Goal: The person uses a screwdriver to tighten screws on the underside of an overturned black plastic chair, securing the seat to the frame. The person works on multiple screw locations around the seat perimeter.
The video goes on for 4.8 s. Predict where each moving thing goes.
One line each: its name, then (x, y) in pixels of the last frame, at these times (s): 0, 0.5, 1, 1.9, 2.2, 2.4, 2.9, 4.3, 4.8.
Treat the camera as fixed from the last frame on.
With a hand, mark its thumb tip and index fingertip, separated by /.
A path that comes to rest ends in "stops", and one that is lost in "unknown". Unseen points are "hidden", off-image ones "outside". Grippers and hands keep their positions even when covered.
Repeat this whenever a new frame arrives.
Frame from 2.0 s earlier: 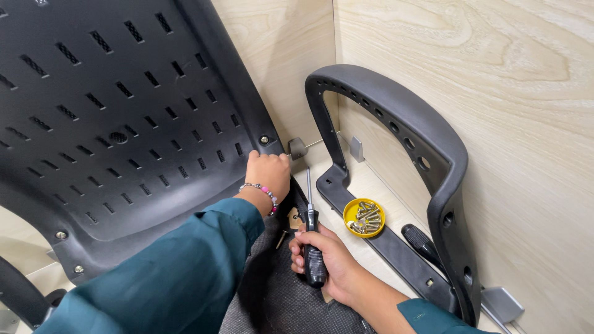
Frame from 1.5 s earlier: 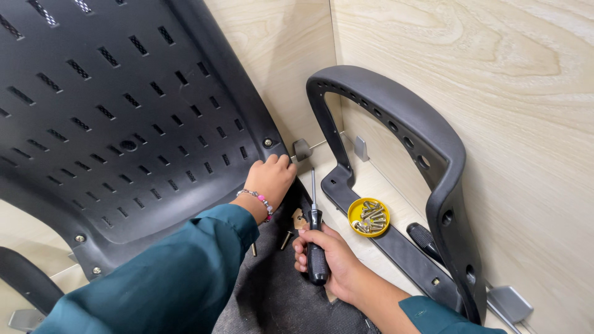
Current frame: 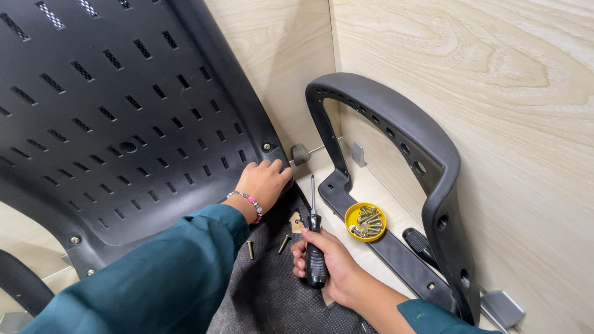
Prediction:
black-handled screwdriver: (315, 238) (315, 237) (315, 237) (310, 235) (310, 234) (307, 236) (297, 247) (300, 239) (300, 237)
right hand: (304, 230)/(303, 236) (305, 230)/(304, 236) (312, 222)/(307, 237) (311, 219)/(302, 236) (310, 218)/(302, 234) (312, 221)/(295, 235) (297, 232)/(290, 245) (299, 225)/(288, 238) (298, 222)/(288, 234)

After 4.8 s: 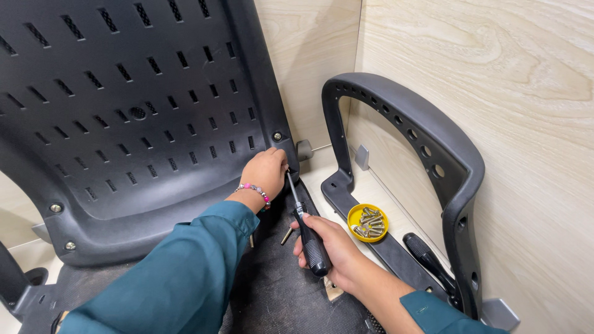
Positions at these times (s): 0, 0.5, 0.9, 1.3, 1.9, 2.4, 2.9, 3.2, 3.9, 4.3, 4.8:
black-handled screwdriver: (307, 230) (304, 216) (307, 230) (308, 231) (309, 231) (310, 231) (310, 230) (309, 231) (311, 228) stops
left hand: (284, 165)/(283, 166) (288, 162)/(280, 163) (288, 174)/(284, 165) (286, 177)/(287, 169) (285, 175)/(287, 167) (293, 169)/(283, 171) (286, 176)/(285, 173) (287, 169)/(286, 163) (296, 168)/(278, 170) (285, 158)/(279, 165) (291, 168)/(272, 172)
right hand: (308, 215)/(295, 227) (308, 205)/(286, 208) (317, 218)/(297, 225) (316, 219)/(299, 228) (317, 218)/(299, 227) (318, 218)/(299, 226) (319, 217)/(299, 226) (317, 217)/(298, 226) (320, 215)/(300, 224) stops

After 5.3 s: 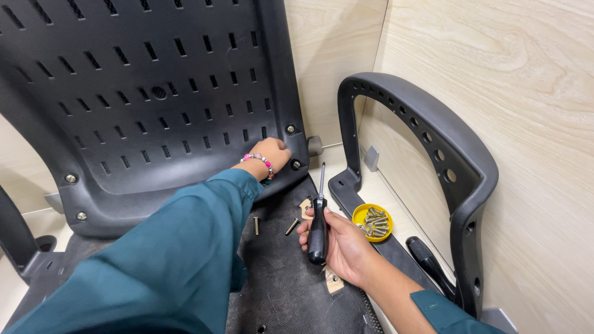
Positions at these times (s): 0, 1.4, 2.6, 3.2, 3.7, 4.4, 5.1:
left hand: (292, 149)/(287, 152) (292, 159)/(281, 161) (294, 161)/(295, 159) (297, 162)/(294, 160) (299, 162)/(296, 160) (299, 163)/(297, 158) (296, 159)/(292, 160)
right hand: (328, 208)/(306, 214) (323, 205)/(303, 216) (321, 207)/(304, 220) (308, 205)/(300, 218) (323, 203)/(303, 215) (314, 200)/(309, 212) (321, 193)/(312, 201)

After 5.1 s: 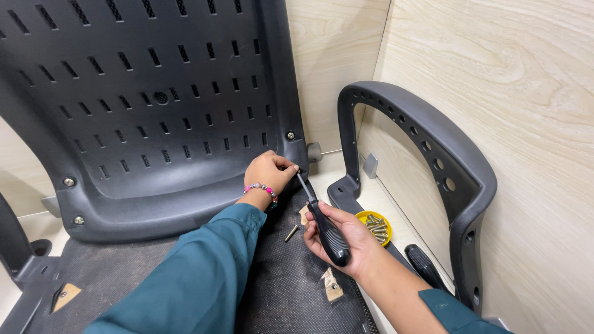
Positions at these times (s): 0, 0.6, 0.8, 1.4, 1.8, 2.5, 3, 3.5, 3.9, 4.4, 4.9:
black-handled screwdriver: (322, 221) (318, 239) (319, 239) (323, 237) stops
left hand: (296, 167)/(292, 168) (296, 175)/(292, 171) (296, 173)/(297, 167) (306, 171)/(291, 166) (300, 168)/(289, 168) (297, 162)/(290, 170) (297, 172)/(296, 166) (286, 179)/(284, 175) (303, 170)/(288, 171) (295, 176)/(295, 179) (303, 168)/(285, 179)
right hand: (321, 202)/(312, 210) (318, 217)/(303, 222) (318, 216)/(304, 221) (325, 214)/(309, 220) (330, 212)/(312, 218) stops

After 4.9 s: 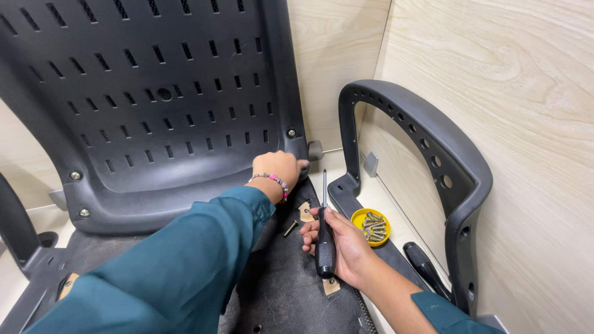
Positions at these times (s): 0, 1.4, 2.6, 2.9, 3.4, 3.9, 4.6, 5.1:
black-handled screwdriver: (325, 229) (325, 229) (314, 232) stops
left hand: (305, 165)/(287, 175) (294, 186)/(301, 167) (298, 166)/(300, 163) (300, 167)/(301, 162) (296, 174)/(300, 171) (296, 167)/(299, 165) (294, 169)/(296, 164) (290, 174)/(300, 168)
right hand: (330, 208)/(312, 212) (330, 208)/(313, 217) (313, 208)/(303, 226) stops

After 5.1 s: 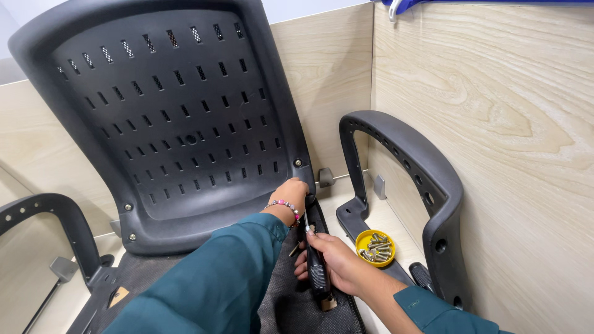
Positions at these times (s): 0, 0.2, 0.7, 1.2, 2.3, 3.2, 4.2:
black-handled screwdriver: (313, 250) (312, 249) (318, 237) (322, 218) (321, 258) (328, 239) (332, 221)
left hand: (297, 200)/(306, 194) (297, 201)/(303, 196) (302, 195)/(300, 191) (314, 190)/(299, 187) (302, 190)/(301, 181) (307, 191)/(295, 196) (300, 195)/(299, 198)
right hand: (311, 231)/(303, 246) (310, 228)/(302, 245) (317, 214)/(306, 233) (317, 202)/(309, 213) (309, 241)/(312, 251) (321, 219)/(319, 232) (319, 202)/(321, 215)

